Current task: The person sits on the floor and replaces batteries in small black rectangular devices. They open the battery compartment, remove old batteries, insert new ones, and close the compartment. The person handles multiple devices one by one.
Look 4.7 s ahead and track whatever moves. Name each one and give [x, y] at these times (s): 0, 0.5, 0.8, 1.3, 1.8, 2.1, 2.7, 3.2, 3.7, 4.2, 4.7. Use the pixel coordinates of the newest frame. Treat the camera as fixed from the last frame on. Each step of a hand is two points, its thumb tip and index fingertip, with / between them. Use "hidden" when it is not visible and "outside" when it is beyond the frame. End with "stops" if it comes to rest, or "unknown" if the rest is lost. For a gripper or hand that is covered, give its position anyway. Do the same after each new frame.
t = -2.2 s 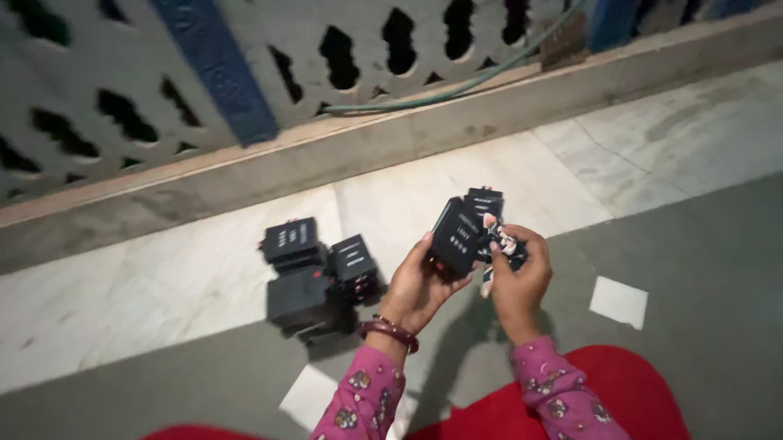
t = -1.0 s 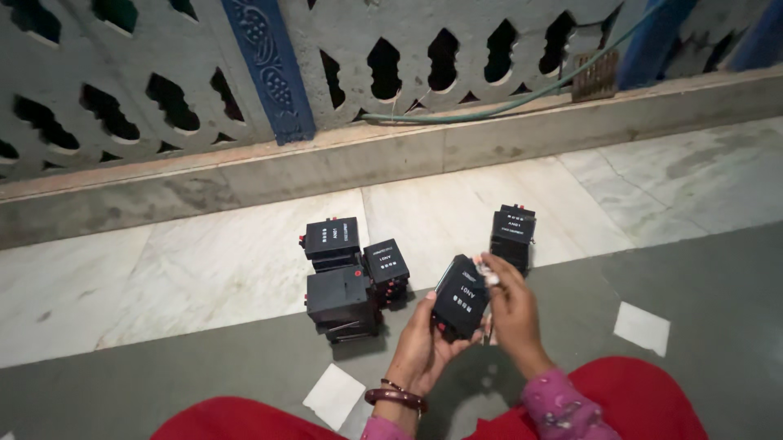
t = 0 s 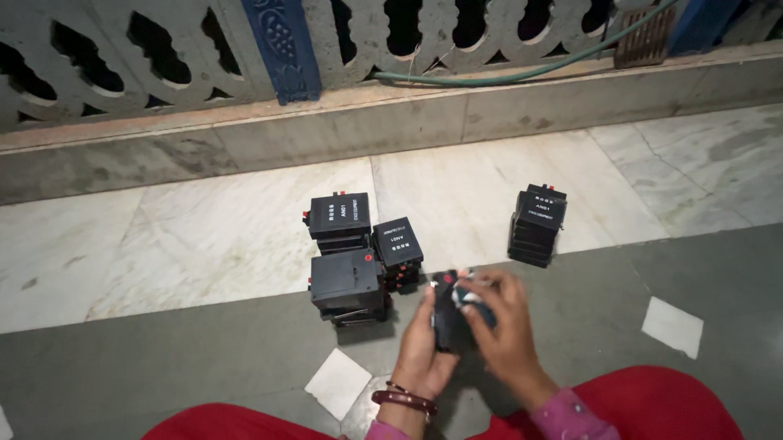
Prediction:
black rectangular device: [450, 313] [456, 318] [448, 311] [449, 328] [442, 331] [444, 346] [429, 323] [449, 336] [438, 323] [444, 267] [399, 242]
patterned cleaning cloth: [471, 302] [488, 293] [452, 334] [453, 326] [499, 310] [450, 324] [479, 338] [475, 322] [479, 351] [473, 323] [413, 291]
left hand: [426, 294]/[457, 284] [435, 291]/[461, 286] [431, 287]/[450, 274] [443, 291]/[461, 285] [437, 292]/[446, 299] [438, 296]/[441, 298] [407, 287]/[422, 293] [433, 290]/[459, 307] [418, 288]/[427, 296] [416, 300]/[411, 288] [411, 308]/[413, 297]
right hand: [468, 309]/[462, 285] [482, 298]/[479, 278] [454, 348]/[455, 327] [456, 341]/[457, 329] [495, 314]/[491, 304] [452, 333]/[449, 319] [477, 348]/[472, 339] [466, 320]/[466, 310] [473, 314]/[469, 334] [468, 285]/[462, 298] [414, 257]/[413, 272]

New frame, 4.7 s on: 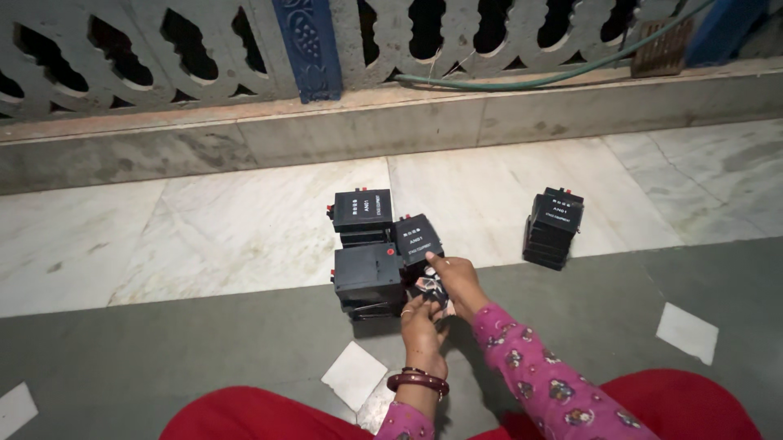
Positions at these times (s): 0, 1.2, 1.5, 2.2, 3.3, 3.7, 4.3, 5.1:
black rectangular device: [559, 210] [558, 202] [560, 208] [476, 287] [481, 295] [502, 322] [461, 297] [468, 295]
patterned cleaning cloth: [428, 288] [548, 220] [555, 230] [522, 304] [483, 303] [497, 298] [471, 323] [472, 321]
left hand: [426, 305]/[428, 295] [505, 307]/[501, 277] [500, 303]/[496, 279] [452, 283]/[471, 277] [457, 284]/[476, 293] [481, 290]/[493, 297] [443, 285]/[452, 288] [446, 291]/[463, 294]
right hand: [430, 255]/[429, 270] [527, 220]/[569, 202] [532, 231]/[576, 207] [495, 297]/[519, 279] [495, 318]/[486, 300] [508, 310]/[498, 289] [492, 336]/[473, 319] [483, 338]/[472, 318]

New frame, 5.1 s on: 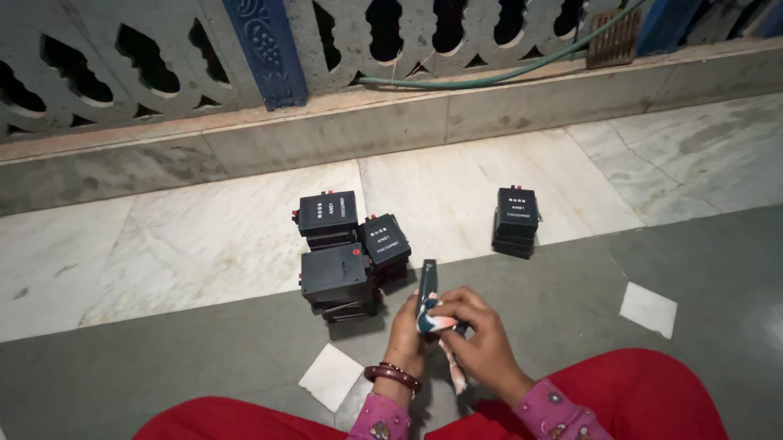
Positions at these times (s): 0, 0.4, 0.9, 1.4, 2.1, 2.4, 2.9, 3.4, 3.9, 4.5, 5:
black rectangular device: [427, 293] [456, 304] [419, 291] [436, 291] [432, 286] [432, 282] [445, 292] [453, 293] [443, 290] [442, 300] [440, 305]
patterned cleaning cloth: [433, 318] [470, 282] [434, 319] [470, 301] [442, 316] [445, 324] [463, 317] [463, 311] [483, 300] [473, 315] [472, 315]
left hand: [413, 290]/[430, 291] [434, 290]/[458, 291] [393, 286]/[411, 277] [420, 290]/[426, 283] [419, 293]/[431, 287] [425, 292]/[429, 278] [437, 297]/[440, 285] [440, 293]/[447, 282] [425, 288]/[439, 281] [442, 298]/[437, 289] [430, 298]/[433, 290]
right hand: [445, 333]/[433, 315] [479, 292]/[470, 275] [445, 326]/[438, 314] [472, 306]/[469, 295] [442, 327]/[445, 310] [453, 322]/[454, 315] [447, 330]/[455, 273] [451, 328]/[461, 282] [466, 295]/[475, 276] [468, 294]/[460, 288] [458, 306]/[458, 296]

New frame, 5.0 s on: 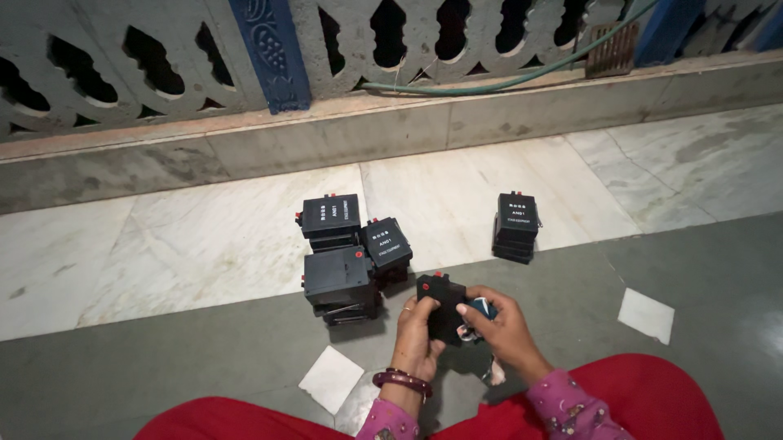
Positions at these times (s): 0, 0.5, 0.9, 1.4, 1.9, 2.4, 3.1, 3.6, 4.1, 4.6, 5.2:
black rectangular device: [443, 307] [439, 315] [439, 312] [442, 307] [445, 305] [447, 307] [464, 288] [477, 281] [477, 279] [460, 285] [455, 288]
patterned cleaning cloth: [475, 318] [468, 325] [470, 322] [472, 318] [474, 317] [474, 317] [490, 311] [500, 313] [501, 312] [491, 320] [485, 324]
copper-colored AA battery: hidden hidden hidden hidden hidden hidden [465, 288] [479, 279] [479, 278] [461, 289] [453, 291]
copper-colored AA battery: hidden hidden hidden hidden hidden hidden [459, 294] [473, 284] [473, 283] [454, 295] [448, 297]
copper-colored AA battery: hidden hidden hidden hidden hidden hidden [454, 300] [466, 289] [467, 288] [447, 301] [443, 304]
left hand: [434, 300]/[437, 293] [429, 305]/[431, 299] [431, 304]/[416, 296] [430, 299]/[440, 297] [431, 300]/[432, 295] [433, 302]/[432, 305] [420, 306]/[430, 299] [415, 323]/[412, 314] [413, 316]/[399, 305] [458, 303]/[437, 275] [463, 312]/[442, 279]
right hand: [461, 308]/[461, 299] [452, 317]/[451, 308] [455, 312]/[455, 303] [454, 317]/[454, 304] [458, 309]/[458, 300] [459, 307]/[461, 301] [489, 285]/[488, 288] [509, 281]/[502, 287] [512, 280]/[504, 282] [493, 281]/[479, 277] [482, 292]/[482, 291]

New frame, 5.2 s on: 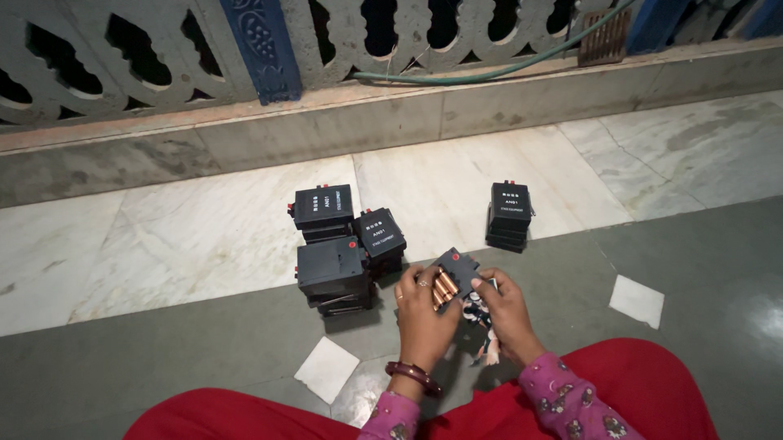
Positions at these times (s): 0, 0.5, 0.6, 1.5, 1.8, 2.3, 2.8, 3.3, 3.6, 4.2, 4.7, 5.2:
black rectangular device: [450, 279] [447, 281] [447, 280] [450, 281] [449, 281] [450, 280] [466, 275] [486, 269] [483, 270] [464, 268] stops
patterned cleaning cloth: [480, 314] [475, 318] [474, 317] [475, 315] [474, 315] [473, 310] [489, 305] [501, 300] [498, 301] [489, 305] [481, 308] [481, 309]
copper-colored AA battery: [448, 282] [445, 287] [441, 286] [449, 284] [447, 287] [445, 285] [424, 276] [417, 298] [415, 300] hidden hidden [394, 291]
copper-colored AA battery: [443, 288] [439, 294] [436, 292] [442, 290] [439, 292] [441, 293] [460, 277] [480, 270] [477, 270] [459, 274] [453, 280] [454, 287]
copper-colored AA battery: [438, 295] [434, 300] [431, 298] [434, 296] [433, 298] [443, 289] [452, 280] [471, 272] [468, 273] [452, 282] [444, 287] [447, 294]
left hand: [458, 303]/[436, 270] [457, 301]/[435, 277] [452, 296]/[429, 272] [448, 295]/[433, 277] [448, 298]/[434, 274] [437, 292]/[433, 270] [419, 286]/[414, 284] [413, 304]/[409, 303] [415, 307]/[407, 306] [460, 293]/[448, 267] [457, 293]/[441, 264] [457, 295]/[447, 276]
right hand: [477, 283]/[476, 282] [472, 286]/[470, 285] [471, 285]/[469, 284] [475, 284]/[471, 283] [473, 284]/[469, 284] [474, 283]/[470, 283] [497, 278]/[491, 279] [514, 275]/[510, 281] [511, 276]/[508, 281] [496, 275]/[491, 273] [486, 277]/[481, 271] [485, 277]/[480, 274]

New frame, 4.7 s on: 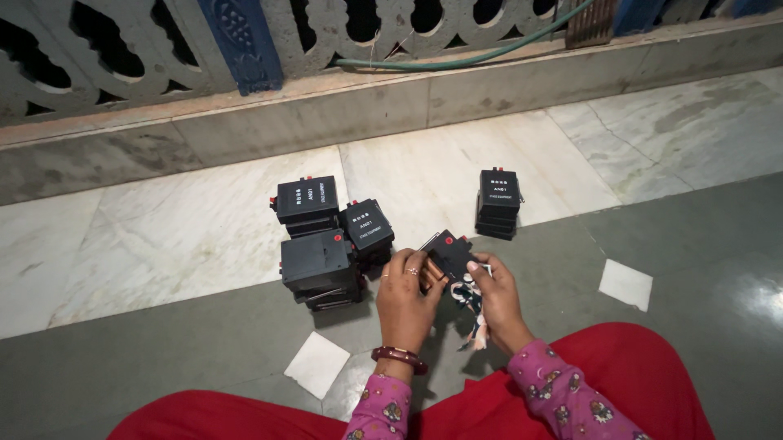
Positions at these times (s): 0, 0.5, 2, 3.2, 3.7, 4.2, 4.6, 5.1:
black rectangular device: [445, 259] [445, 261] [451, 278] [444, 262] [448, 264] [448, 261] [438, 265] [457, 263]
copper-colored AA battery: [436, 270] [438, 277] [390, 293] [378, 287] [378, 287] [378, 287] hidden hidden
copper-colored AA battery: [429, 277] [432, 285] [441, 289] [433, 276] [435, 277] [436, 274] [411, 277] [379, 281]
left hand: [441, 283]/[424, 254] [441, 285]/[430, 267] [380, 297]/[380, 289] [439, 289]/[421, 267] [441, 290]/[425, 264] [442, 286]/[425, 267] [427, 275]/[418, 277] [392, 279]/[388, 277]
right hand: [471, 266]/[466, 260] [470, 266]/[466, 263] [475, 271]/[474, 275] [473, 267]/[469, 262] [473, 269]/[470, 267] [476, 267]/[472, 263] [462, 272]/[461, 265] [484, 265]/[481, 265]

